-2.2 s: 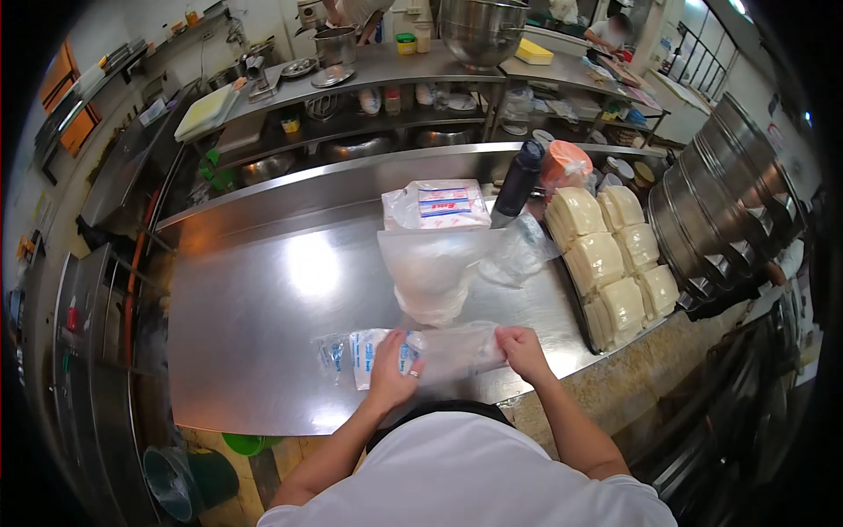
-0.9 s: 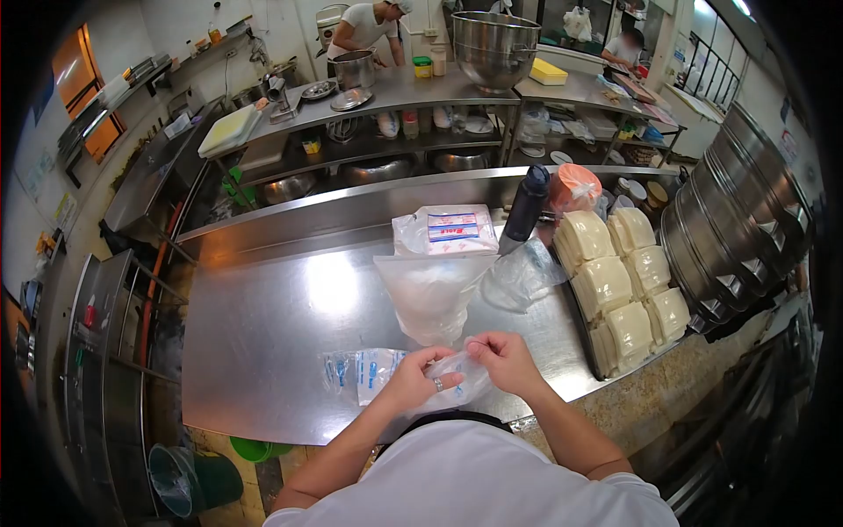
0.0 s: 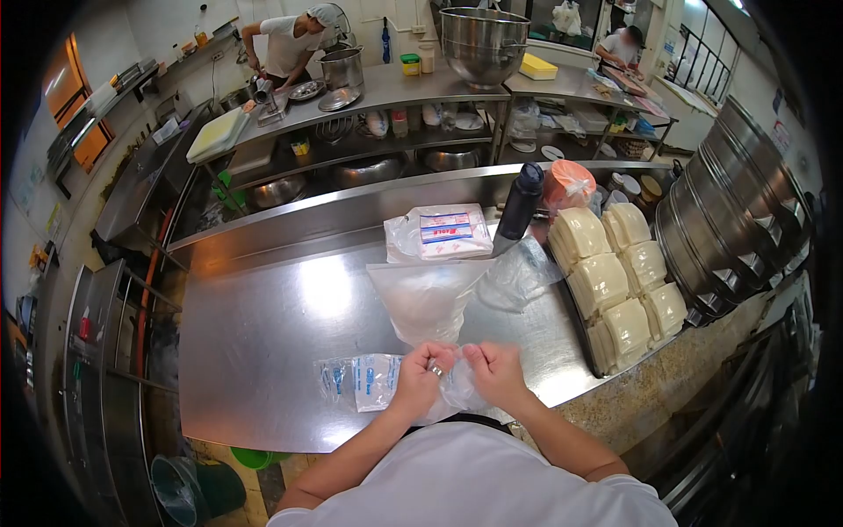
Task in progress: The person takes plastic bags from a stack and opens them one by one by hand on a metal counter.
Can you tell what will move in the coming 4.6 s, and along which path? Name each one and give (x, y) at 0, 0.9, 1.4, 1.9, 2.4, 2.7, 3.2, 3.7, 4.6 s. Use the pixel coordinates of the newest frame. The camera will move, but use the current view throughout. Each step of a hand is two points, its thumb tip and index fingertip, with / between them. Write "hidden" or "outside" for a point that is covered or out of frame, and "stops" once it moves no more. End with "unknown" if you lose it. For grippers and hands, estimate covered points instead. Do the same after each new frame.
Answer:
clear plastic bag: (457, 386) (459, 384) (464, 392) (415, 320) (423, 295) (427, 300) (427, 300) (427, 300) hidden
clear plastic bag: hidden hidden hidden hidden hidden (419, 377) (441, 389) (434, 395) (423, 305)
left hand: (450, 355)/(452, 356) (462, 364)/(461, 359) (453, 376)/(462, 379) (392, 289)/(398, 295) (400, 327)/(395, 316) (410, 350)/(399, 341) (443, 390)/(437, 388) (437, 381)/(422, 388) (394, 308)/(398, 304)
right hand: (469, 347)/(479, 365) (475, 349)/(479, 355) (485, 339)/(481, 358) (465, 275)/(461, 283) (451, 326)/(456, 292) (443, 350)/(458, 317) (456, 383)/(455, 377) (459, 354)/(461, 375) (463, 306)/(460, 297)

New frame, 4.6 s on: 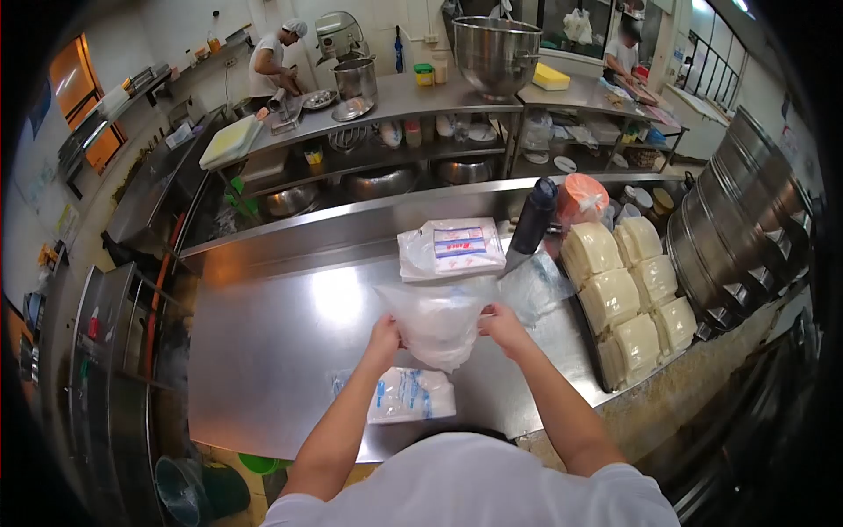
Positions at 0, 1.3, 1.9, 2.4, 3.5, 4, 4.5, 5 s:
clear plastic bag: hidden (445, 395) (476, 415) (465, 404) (440, 324) (442, 317) stops
clear plastic bag: hidden hidden hidden hidden hidden hidden (435, 395) (455, 399)
left hand: (407, 323)/(411, 319) (402, 408)/(384, 383) (466, 390)/(470, 390) (466, 397)/(463, 403) (405, 321)/(412, 319) (404, 355)/(403, 341) (405, 406)/(393, 384) (408, 405)/(393, 381)
right hand: (476, 322)/(473, 313) (472, 380)/(470, 389) (498, 384)/(491, 397) (489, 369)/(488, 381) (473, 317)/(472, 303) (461, 375)/(467, 342) (453, 399)/(455, 401) (491, 383)/(487, 387)

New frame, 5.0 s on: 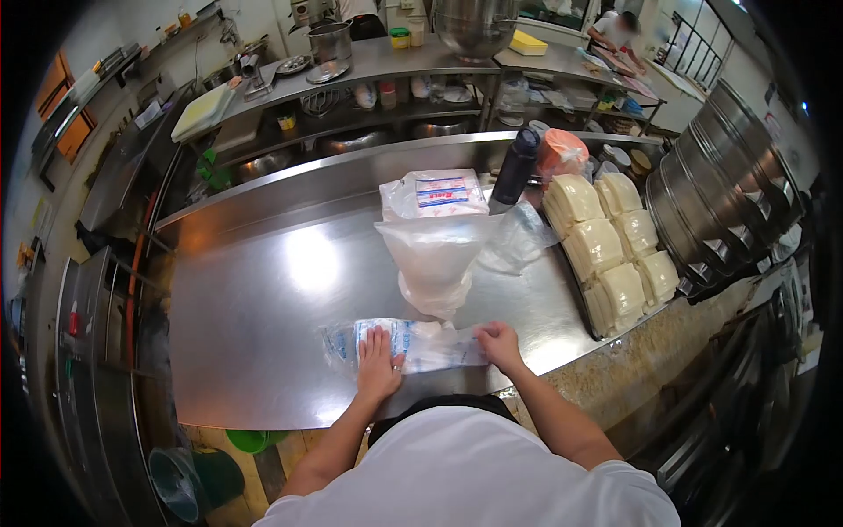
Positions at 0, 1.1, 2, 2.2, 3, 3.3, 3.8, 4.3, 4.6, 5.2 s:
clear plastic bag: (448, 348) (491, 343) (435, 262) (441, 251) stops
clear plastic bag: hidden hidden (471, 343) (471, 343) (482, 346) (478, 346) (472, 350) (460, 329) (473, 333) (470, 323)
left hand: (401, 357)/(384, 331) (477, 326)/(464, 339) (405, 269)/(408, 269) (394, 273)/(399, 266) (461, 373)/(466, 361) (459, 367)/(461, 357) (458, 359)/(458, 354) (426, 314)/(432, 315) (423, 316)/(432, 312) (450, 321)/(451, 317)
right hand: (484, 328)/(480, 333) (492, 302)/(490, 321) (459, 253)/(453, 254) (471, 259)/(468, 233) (521, 380)/(536, 353) (533, 382)/(534, 376) (489, 346)/(488, 353) (482, 312)/(479, 309) (483, 309)/(485, 310) (499, 336)/(505, 325)

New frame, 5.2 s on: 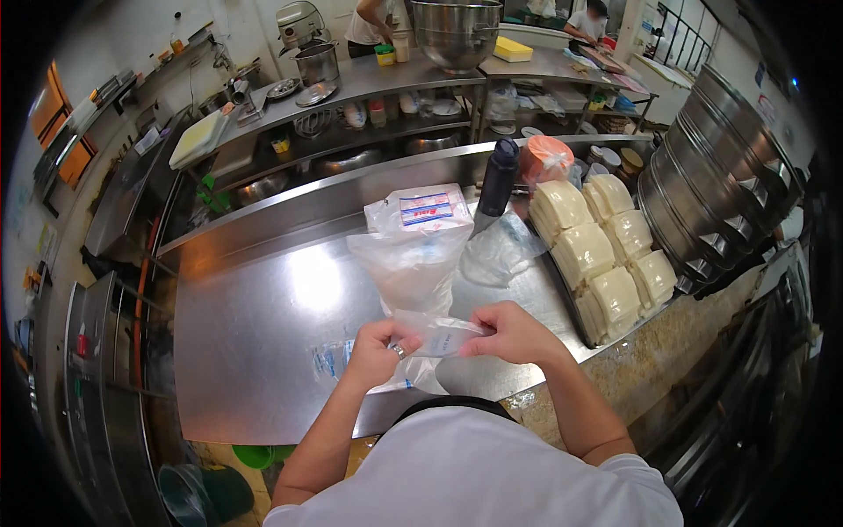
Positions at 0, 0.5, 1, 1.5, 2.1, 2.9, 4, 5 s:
clear plastic bag: (435, 343) (449, 335) (453, 354) (445, 353) (420, 297) (413, 295) (412, 275) hidden
clear plastic bag: hidden hidden hidden hidden hidden hidden (428, 368) (418, 278)
left hand: (419, 340)/(420, 336) (411, 332)/(411, 329) (410, 331)/(413, 340) (413, 337)/(416, 347) (382, 259)/(396, 261) (399, 338)/(380, 320) (408, 370)/(404, 369) (370, 281)/(375, 277)
right hand: (465, 354)/(473, 342) (484, 335)/(488, 335) (478, 304)/(478, 318) (471, 289)/(466, 322) (442, 247)/(445, 255) (427, 317)/(428, 288) (446, 325)/(452, 346) (446, 287)/(444, 265)

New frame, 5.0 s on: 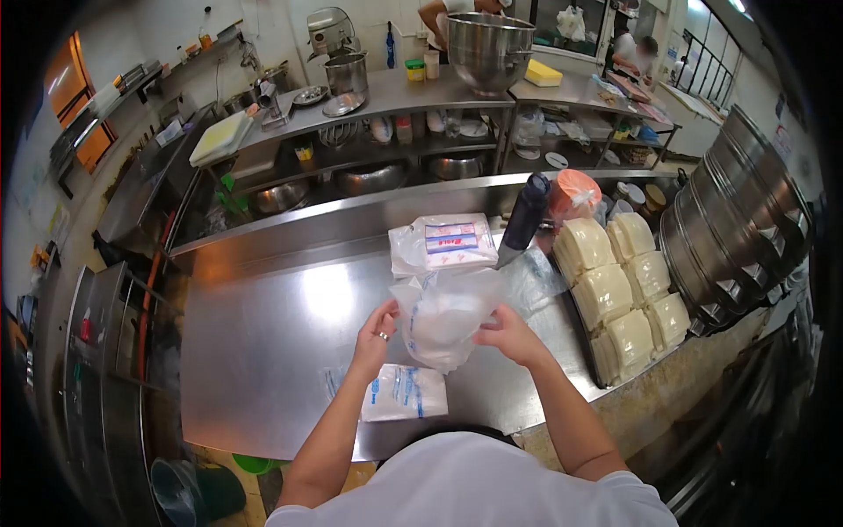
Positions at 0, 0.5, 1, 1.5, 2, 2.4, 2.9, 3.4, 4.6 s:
clear plastic bag: hidden hidden (428, 397) (438, 400) (465, 403) (474, 414) (483, 404) (448, 341) (446, 315)
left hand: (394, 316)/(399, 310) (414, 357)/(404, 336) (403, 401)/(385, 377) (404, 400)/(387, 376) (440, 406)/(427, 373) (468, 393)/(461, 399) (457, 418)/(450, 416) (411, 283)/(411, 294) (406, 388)/(396, 368)
right hand: (472, 331)/(471, 307) (462, 378)/(476, 361) (447, 402)/(449, 402) (466, 392)/(476, 379) (489, 385)/(486, 391) (492, 389)/(492, 395) (534, 345)/(528, 360) (484, 280)/(479, 290) (442, 400)/(449, 385)

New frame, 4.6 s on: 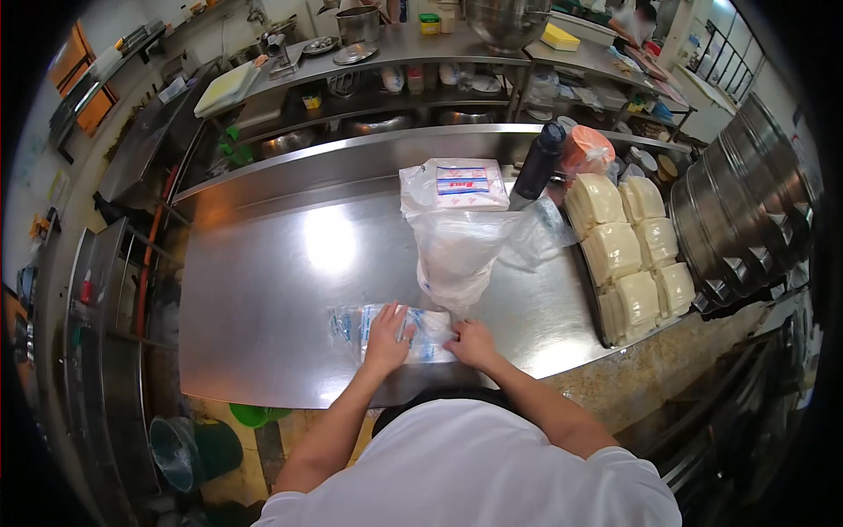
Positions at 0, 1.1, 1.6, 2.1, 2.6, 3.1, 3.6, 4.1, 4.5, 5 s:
clear plastic bag: (433, 335) (496, 343) (491, 349) (497, 347) (497, 344) (492, 336) (465, 256) (460, 246) stops
left hand: (412, 328)/(403, 307) (481, 321)/(477, 334) (480, 325)/(474, 334) (485, 315)/(481, 320) (470, 311)/(469, 310) (492, 320)/(491, 316) (422, 205)/(432, 219) (413, 256)/(422, 251) (421, 282)/(417, 266) (403, 346)/(390, 320)
right hand: (448, 343)/(456, 329) (509, 327)/(504, 323) (497, 315)/(494, 318) (497, 313)/(490, 304) (505, 309)/(498, 310) (500, 294)/(505, 313) (511, 203)/(507, 217) (492, 255)/(492, 228) (470, 308)/(475, 279) (485, 335)/(488, 332)

